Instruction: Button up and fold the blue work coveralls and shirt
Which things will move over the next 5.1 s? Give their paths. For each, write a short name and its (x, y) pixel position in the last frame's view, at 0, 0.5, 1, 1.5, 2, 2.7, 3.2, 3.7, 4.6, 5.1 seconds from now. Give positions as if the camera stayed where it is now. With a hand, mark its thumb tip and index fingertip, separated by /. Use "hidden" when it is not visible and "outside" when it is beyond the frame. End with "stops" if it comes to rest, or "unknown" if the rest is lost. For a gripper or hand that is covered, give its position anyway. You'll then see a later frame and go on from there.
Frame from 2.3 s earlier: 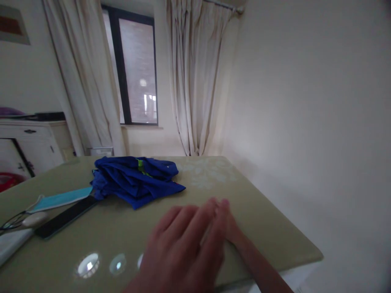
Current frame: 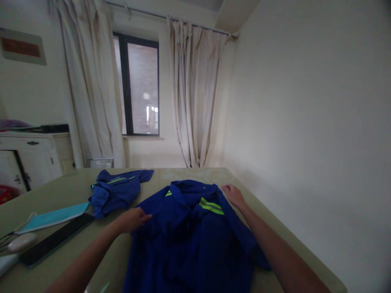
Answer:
blue short-sleeved work shirt with reflective stripes: (191, 248) (192, 235) (188, 222) (179, 199) (175, 204) (180, 216) (183, 205) stops
left hand: (149, 213)/(144, 223) (163, 207)/(162, 210) (166, 193)/(169, 192) (168, 192)/(169, 185) (155, 258)/(155, 257) (170, 292)/(175, 252) (179, 232)/(180, 220) (182, 237)/(179, 235) (178, 233)/(179, 234) (177, 229)/(180, 231)
right hand: (222, 187)/(223, 187) (233, 194)/(230, 189) (212, 191)/(211, 188) (195, 185)/(194, 178) unknown

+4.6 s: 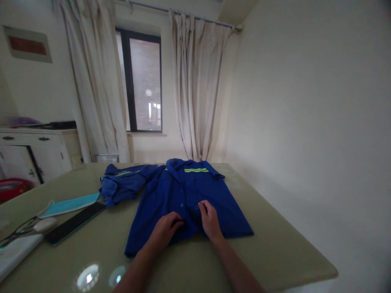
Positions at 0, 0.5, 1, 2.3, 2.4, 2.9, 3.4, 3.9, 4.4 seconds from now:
left hand: (182, 222)/(183, 223) (180, 218)/(184, 220) (178, 209)/(178, 211) (183, 221)/(188, 223) (183, 222)/(188, 222) (184, 224)/(189, 225) (184, 225)/(187, 225) (185, 225)/(186, 225) (185, 224)/(181, 224)
right hand: (198, 203)/(197, 210) (189, 217)/(188, 219) (196, 208)/(192, 208) (190, 218)/(188, 221) (190, 217)/(188, 220) (190, 218)/(187, 219) (190, 220)/(186, 220) stops

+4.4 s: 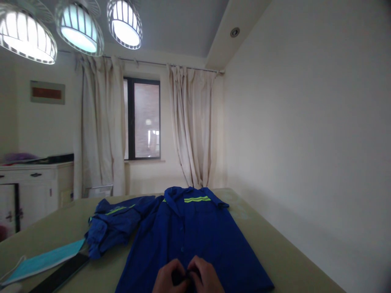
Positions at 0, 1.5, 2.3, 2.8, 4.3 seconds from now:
blue short-sleeved work shirt with reflective stripes: (186, 234) (186, 235) (186, 237) (186, 238) (187, 249)
left hand: (187, 278)/(182, 278) (184, 279)/(186, 281) (183, 279)/(189, 271) (185, 280)/(186, 273) (181, 273)/(181, 290)
right hand: (194, 275)/(188, 273) (189, 286)/(189, 275) (193, 278)/(190, 274) (192, 276)/(191, 268) (192, 261)/(192, 259)

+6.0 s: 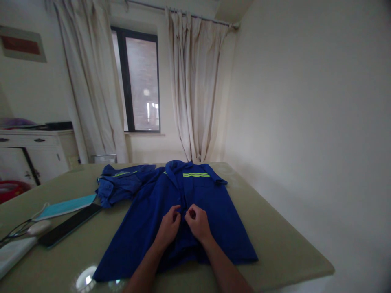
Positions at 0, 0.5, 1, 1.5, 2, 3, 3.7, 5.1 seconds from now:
blue short-sleeved work shirt with reflective stripes: (183, 205) (183, 205) (183, 206) (183, 206) (183, 208) (183, 207) (182, 208) (185, 222)
left hand: (181, 214)/(182, 207) (182, 211)/(183, 213) (182, 208)/(184, 209) (175, 215)/(176, 215) (178, 217)/(182, 215) (181, 215)/(182, 215) (181, 217)/(184, 218) unknown
right hand: (187, 212)/(188, 217) (192, 214)/(191, 217) (187, 213)/(185, 207) (189, 215)/(186, 215) (185, 217)/(183, 219) (185, 219)/(183, 218) (186, 213)/(184, 218) (240, 247)/(236, 246)

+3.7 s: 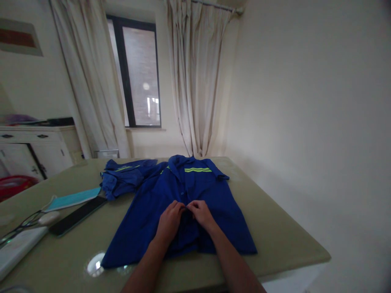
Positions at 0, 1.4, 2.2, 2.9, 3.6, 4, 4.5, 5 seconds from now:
blue short-sleeved work shirt with reflective stripes: (184, 200) (187, 213) (189, 219) stops
right hand: (188, 205)/(186, 210) (240, 236)/(236, 235) (193, 207)/(192, 204) (199, 203)/(195, 207) (194, 206)/(188, 208) (189, 207)/(186, 209) (189, 206)/(187, 210) (192, 209)/(187, 208)

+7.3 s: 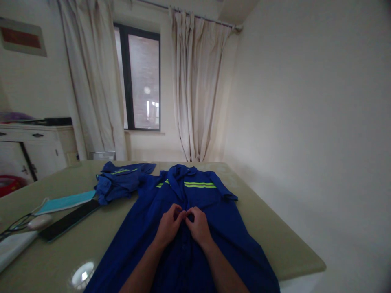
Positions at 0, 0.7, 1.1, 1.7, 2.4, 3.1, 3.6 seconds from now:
blue short-sleeved work shirt with reflective stripes: (185, 226) (184, 224) (183, 219) (187, 211) stops
left hand: (182, 212)/(183, 212) (180, 218)/(183, 222) (172, 201)/(176, 205) (183, 190)/(183, 185) (183, 203)/(185, 202) stops
right hand: (186, 217)/(185, 217) (188, 209)/(186, 212) (186, 204)/(185, 200) (191, 200)/(190, 199) (189, 201)/(187, 201) (188, 202)/(188, 203) (190, 199)/(188, 200)

